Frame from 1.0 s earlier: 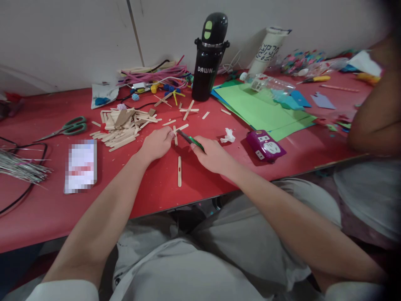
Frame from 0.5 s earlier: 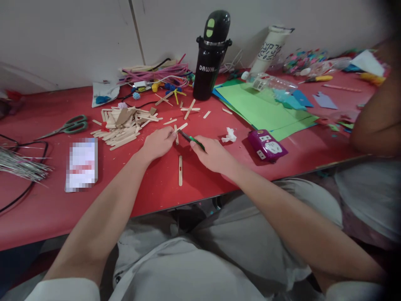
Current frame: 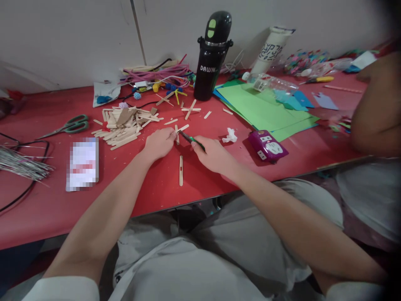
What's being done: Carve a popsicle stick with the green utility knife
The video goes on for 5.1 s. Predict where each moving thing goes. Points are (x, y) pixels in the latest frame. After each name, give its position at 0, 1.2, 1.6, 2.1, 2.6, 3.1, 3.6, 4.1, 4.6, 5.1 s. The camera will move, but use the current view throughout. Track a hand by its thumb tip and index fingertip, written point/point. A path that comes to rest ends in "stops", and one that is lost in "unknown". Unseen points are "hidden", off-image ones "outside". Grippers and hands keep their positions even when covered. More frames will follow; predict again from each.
right hand: (194, 144)/(194, 151) (195, 144)/(191, 150) (195, 146)/(186, 133) (196, 145)/(185, 132) (196, 145)/(185, 132) (195, 145)/(185, 132) (196, 146)/(184, 133) (196, 148)/(184, 134) (195, 148)/(183, 135) (195, 145)/(185, 132)

